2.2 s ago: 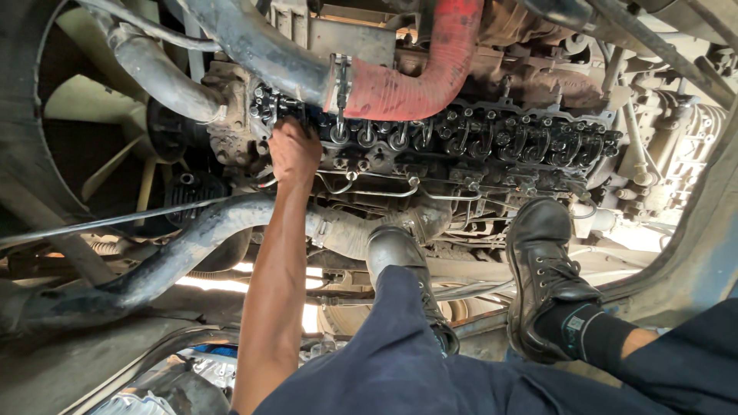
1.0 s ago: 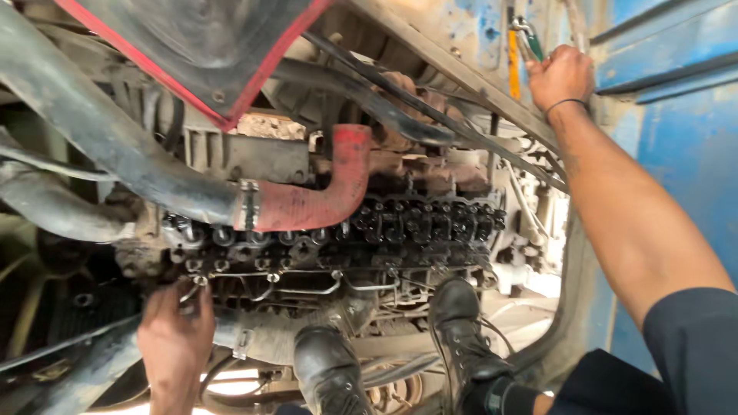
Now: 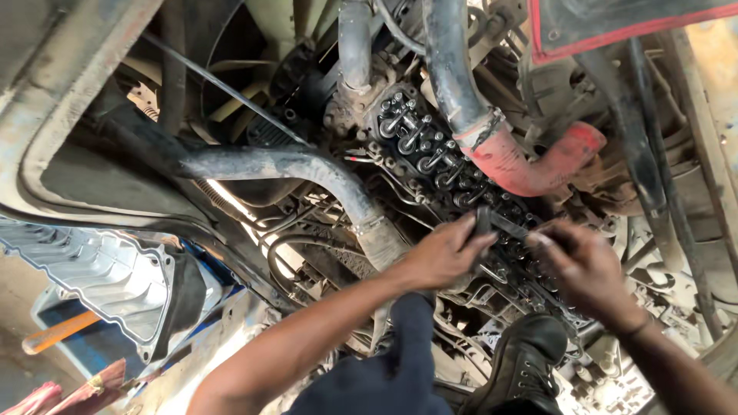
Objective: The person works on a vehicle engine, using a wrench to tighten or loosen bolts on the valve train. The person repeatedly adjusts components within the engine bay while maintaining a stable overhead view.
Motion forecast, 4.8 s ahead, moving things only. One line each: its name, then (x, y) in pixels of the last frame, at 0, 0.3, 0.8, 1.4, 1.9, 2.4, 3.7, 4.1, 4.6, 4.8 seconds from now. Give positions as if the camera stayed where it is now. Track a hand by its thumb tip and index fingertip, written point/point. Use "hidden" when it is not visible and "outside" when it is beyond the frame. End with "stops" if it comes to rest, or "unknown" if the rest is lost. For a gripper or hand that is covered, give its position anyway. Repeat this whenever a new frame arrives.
metal feeler gauge: (498, 224) (494, 240) (451, 201) (424, 179) (425, 174) (422, 168) (417, 160) (437, 180) (411, 161) (412, 158)
left hand: (490, 238)/(484, 236) (469, 267)/(452, 261) (450, 246)/(442, 230) (416, 172)/(411, 172) (413, 161)/(411, 165) (412, 161)/(413, 163) (418, 169)/(417, 163) (419, 169)/(417, 163) (385, 143)/(382, 132) (377, 133)/(375, 129)
right hand: (530, 239)/(528, 243) (525, 218)/(530, 219) (443, 214)/(433, 214) (433, 192)/(437, 186) (429, 185)/(431, 183) (431, 183)/(432, 180) (426, 175)/(431, 171) (442, 190)/(449, 190) (414, 167)/(421, 166) (413, 161)/(421, 164)

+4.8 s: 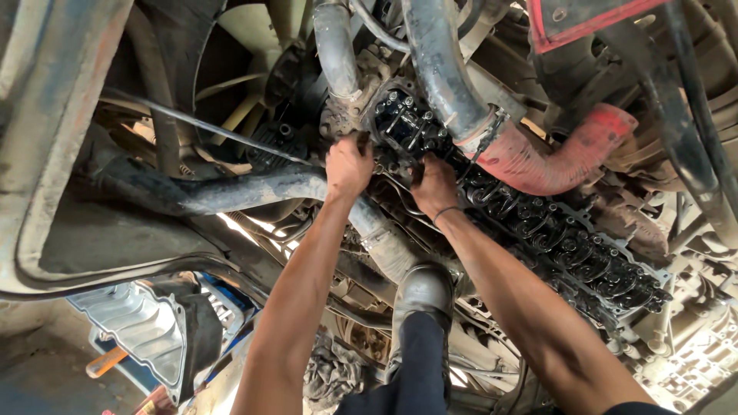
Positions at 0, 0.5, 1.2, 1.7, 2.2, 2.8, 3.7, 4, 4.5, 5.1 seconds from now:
metal feeler gauge: (411, 161) (402, 148) (405, 152) (401, 149) (442, 189) (435, 173) (448, 186) (444, 182) (426, 167) (445, 183)
left hand: (370, 141)/(367, 135) (379, 139)/(377, 130) (376, 141)/(375, 130) (376, 140)/(376, 131) stops
right hand: (411, 165)/(420, 167) (409, 161)/(415, 158) (411, 164)/(418, 164) (406, 161)/(412, 159) (446, 197)/(454, 194) (440, 184)/(448, 184) (458, 197)/(464, 195) (454, 192)/(461, 191) (433, 178)/(442, 176) (451, 193)/(458, 192)

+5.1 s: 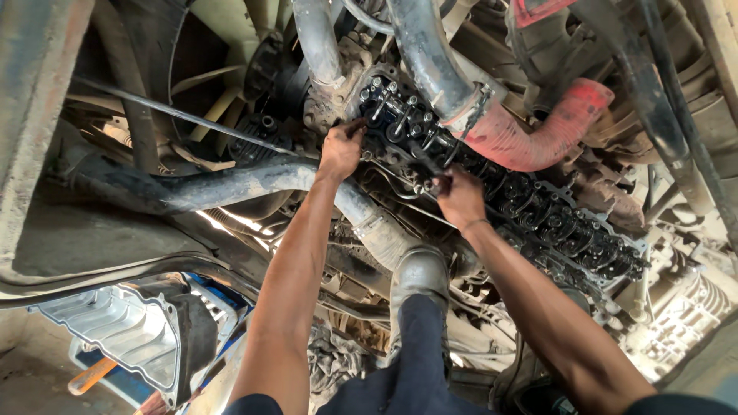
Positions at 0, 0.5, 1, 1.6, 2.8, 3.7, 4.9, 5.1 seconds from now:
metal feeler gauge: (431, 166) (401, 146) (399, 145) (389, 139) (477, 225) (723, 199) (636, 275) (652, 279)
left hand: (360, 132)/(363, 122) (362, 132)/(365, 123) (365, 135)/(365, 125) (363, 136)/(362, 115) (372, 148)/(365, 135) (419, 139)/(418, 114) (461, 162)/(450, 151) (503, 179)/(496, 173)
right hand: (438, 176)/(445, 174) (405, 155)/(413, 155) (402, 154)/(410, 151) (390, 148)/(401, 147) (497, 242)/(499, 228) (725, 229)/outside (629, 286)/(635, 279) (642, 286)/(648, 282)

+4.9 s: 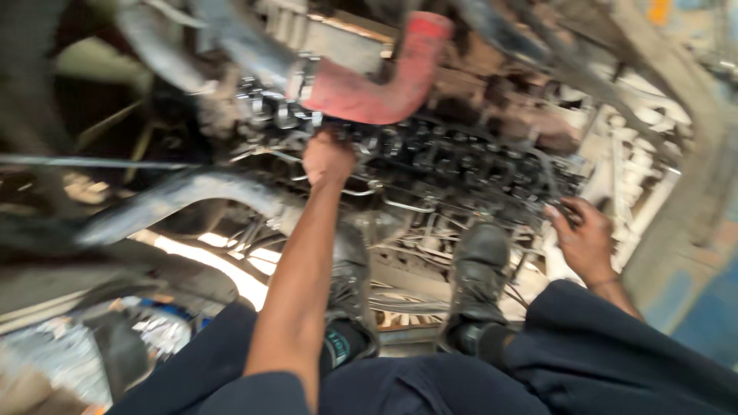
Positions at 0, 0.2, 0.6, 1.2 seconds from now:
metal feeler gauge: (556, 199) (571, 199) (577, 192) (558, 178)
left hand: (349, 141)/(337, 133) (383, 147)/(376, 142) (398, 169)/(391, 161) (321, 138)/(273, 121)
right hand: (550, 213)/(558, 203) (562, 209)/(571, 203) (566, 202)/(573, 199) (551, 199)/(559, 198)

